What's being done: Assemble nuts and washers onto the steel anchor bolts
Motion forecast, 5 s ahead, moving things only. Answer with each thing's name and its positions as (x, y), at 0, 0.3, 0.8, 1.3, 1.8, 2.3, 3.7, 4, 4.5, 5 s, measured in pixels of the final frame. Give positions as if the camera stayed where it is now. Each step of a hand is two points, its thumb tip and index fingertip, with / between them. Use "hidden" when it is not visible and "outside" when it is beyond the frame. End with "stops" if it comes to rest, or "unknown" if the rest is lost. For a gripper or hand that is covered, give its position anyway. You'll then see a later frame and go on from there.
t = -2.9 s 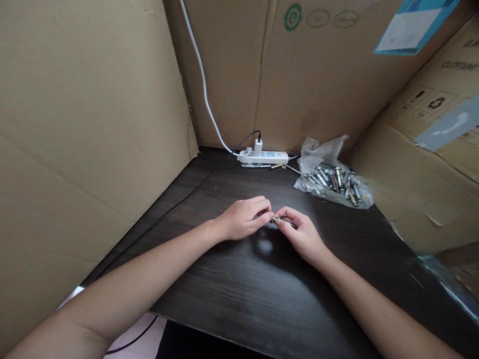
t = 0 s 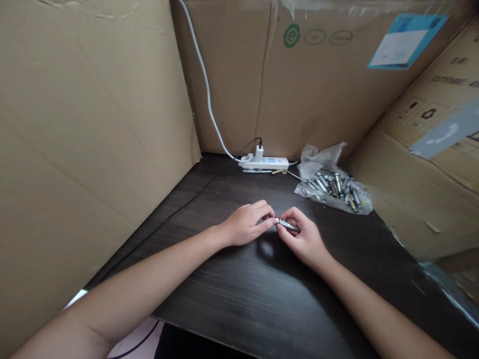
silver anchor bolt: (287, 224) (286, 224) (287, 224) (287, 225) (284, 223) (285, 223) (331, 186) (330, 182) hidden hidden
gold threaded anchor bolt: (294, 175) (294, 175) (294, 175) (294, 175) (294, 175) (294, 175) (294, 175) (294, 175) (294, 175) (287, 187)
gold flange nut: (284, 173) (284, 173) (284, 173) (284, 173) (284, 173) (284, 173) (284, 173) (284, 173) (284, 173) (282, 186)
left hand: (276, 221)/(274, 222) (270, 221)/(277, 214) (274, 227)/(279, 221) (277, 226)/(276, 226) (275, 229)/(280, 223) (278, 229)/(276, 226) (262, 216)/(264, 216) (261, 218)/(268, 217) (262, 219)/(268, 219) (263, 224)/(267, 223)
right hand: (277, 227)/(282, 225) (277, 227)/(281, 225) (278, 227)/(283, 225) (278, 227)/(282, 226) (279, 224)/(284, 228) (280, 224)/(285, 228) (325, 188)/(329, 190) (329, 183)/(333, 184) (298, 176)/(299, 178) (283, 176)/(277, 172)

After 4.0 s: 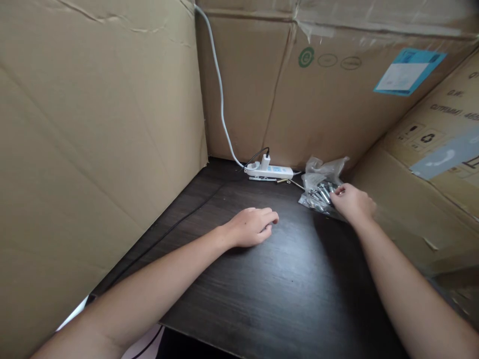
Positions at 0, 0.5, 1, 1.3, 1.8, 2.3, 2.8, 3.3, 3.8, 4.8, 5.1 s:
gold threaded anchor bolt: (298, 184) (298, 184) (292, 197) (288, 205) (280, 223) (292, 219) (297, 217) (295, 224) (289, 219) (304, 219) (300, 221)
gold anchor sleeve: (281, 182) (281, 182) (283, 182) (282, 188) (269, 225) (275, 220) (280, 214) (288, 224) (287, 220) (305, 219) (300, 221)
gold flange nut: (289, 182) (289, 182) (287, 195) (286, 205) (284, 227) stops
left hand: (270, 227)/(276, 226) (271, 228)/(276, 228) (272, 232)/(275, 232) (271, 231)/(274, 232) (270, 229)/(268, 224) (266, 221)/(266, 220) (270, 217)/(270, 215) (277, 228)/(277, 224) (276, 225)/(276, 222) (282, 234)/(289, 227) (278, 238)/(289, 231)
right hand: (334, 195)/(336, 196) (304, 186)/(304, 188) (289, 185)/(282, 181) (290, 190)/(282, 188) (287, 231)/(279, 222) (305, 227)/(303, 226) (310, 223)/(307, 222) (304, 229)/(303, 227) (304, 230)/(297, 223) (313, 218)/(307, 222) (309, 219)/(304, 224)

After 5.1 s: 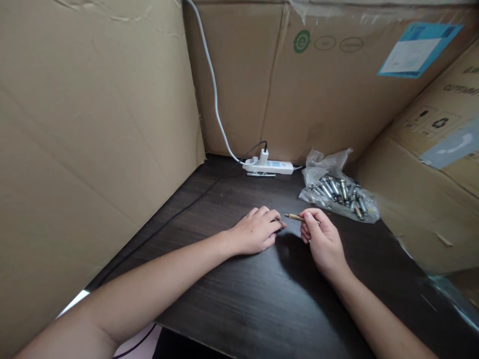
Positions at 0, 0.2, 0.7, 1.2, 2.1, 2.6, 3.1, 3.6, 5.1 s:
gold threaded anchor bolt: (297, 216) (297, 219) (293, 221) (291, 222) (290, 223) (290, 223) (289, 223) hidden (289, 225)
gold anchor sleeve: (296, 216) (295, 219) (292, 221) (291, 222) (290, 223) (290, 223) (290, 223) hidden (288, 225)
gold flange nut: (281, 225) (273, 225) (272, 216) (279, 220) (279, 219) (278, 221) (274, 220) (276, 222) (279, 223)
left hand: (275, 234)/(287, 228) (273, 231)/(276, 228) (274, 222)/(275, 217) (278, 226)/(279, 219) (276, 227)/(281, 220) (276, 228)/(282, 222) (275, 228)/(278, 224) (276, 229)/(279, 226) (280, 223)/(277, 227)

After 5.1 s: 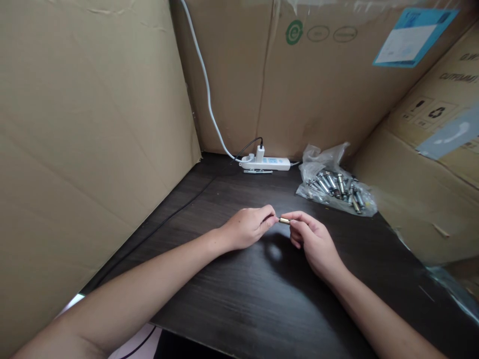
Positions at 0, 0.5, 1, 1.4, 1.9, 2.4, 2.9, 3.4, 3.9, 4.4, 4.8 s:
left hand: (277, 220)/(274, 224) (278, 231)/(275, 222) (273, 231)/(278, 220) (276, 225)/(271, 230) (277, 222)/(274, 225) (274, 232)/(279, 217) (278, 225)/(272, 231) (277, 231)/(278, 220) (273, 231)/(279, 221) (275, 234)/(278, 222) (277, 224)/(272, 229)

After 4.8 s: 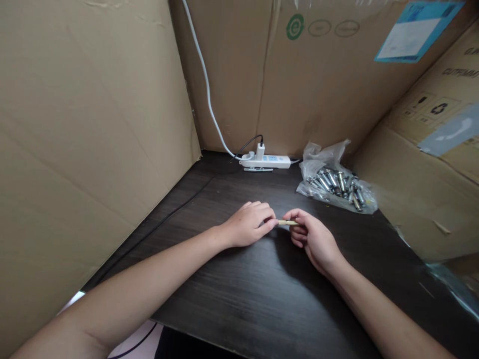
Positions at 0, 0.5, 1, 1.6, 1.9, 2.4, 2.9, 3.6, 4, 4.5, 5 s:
gold threaded anchor bolt: (288, 222) (281, 216) (279, 219) (342, 176) (341, 176) hidden hidden hidden hidden hidden hidden
gold anchor sleeve: (288, 222) (281, 216) (279, 219) (342, 176) (341, 176) hidden hidden hidden hidden hidden hidden
gold flange nut: (277, 222) (271, 212) (273, 213) (339, 170) hidden hidden hidden hidden hidden hidden hidden
silver threaded anchor bolt: (263, 170) (263, 170) (263, 170) (263, 170) (263, 170) (263, 170) (264, 182) (265, 205) (281, 206) stops
silver anchor sleeve: (249, 169) (249, 169) (249, 169) (249, 169) (249, 169) (249, 169) (246, 171) (240, 191) (256, 198) (265, 206) (264, 206)
left hand: (277, 221)/(273, 227) (272, 217)/(270, 215) (272, 220)/(275, 215) (262, 213)/(268, 208) (262, 215)/(269, 210) (263, 217)/(268, 218) (267, 226)/(268, 227) (237, 193)/(246, 187) (253, 200)/(260, 198) (266, 210)/(270, 208) (266, 211)/(270, 205)
right hand: (293, 219)/(287, 220) (286, 223)/(283, 219) (284, 226)/(284, 234) (343, 182)/(343, 184) (343, 182)/(343, 178) (285, 173)/(281, 173) (259, 176)/(250, 168) (275, 209)/(270, 206) (295, 211)/(288, 209) stops

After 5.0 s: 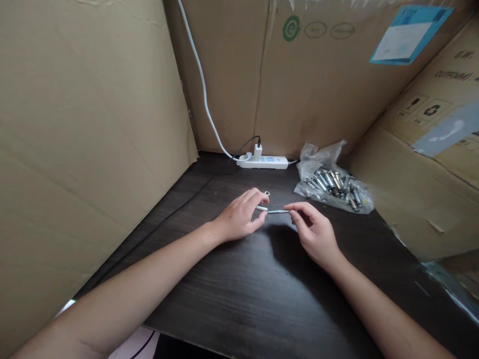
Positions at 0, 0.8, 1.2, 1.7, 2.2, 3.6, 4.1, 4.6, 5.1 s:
silver threaded anchor bolt: (279, 211) (281, 212) (279, 219) (280, 224) (286, 206) (286, 206) (283, 209) (282, 210) (281, 215)
silver anchor sleeve: (262, 208) (266, 210) (273, 219) (282, 214) (289, 209) (291, 207) (288, 209) (286, 210) (284, 216)
silver flat washer: (267, 193) (267, 193) (267, 193) (267, 193) (267, 193) (269, 203) (268, 203) (270, 207) (274, 212)
left hand: (264, 213)/(268, 207) (267, 213)/(270, 211) (273, 221)/(276, 219) (276, 226)/(282, 223) (259, 204)/(261, 199) (265, 206)/(269, 205) (267, 205)/(271, 202) (267, 208)/(270, 212) (274, 215)/(276, 216)
right hand: (291, 213)/(285, 211) (294, 213)/(291, 217) (281, 220)/(282, 222) (283, 225)/(270, 213) (290, 209)/(286, 206) (300, 208)/(296, 210) (296, 209)/(293, 211) (294, 209)/(292, 210) (286, 215)/(288, 216)

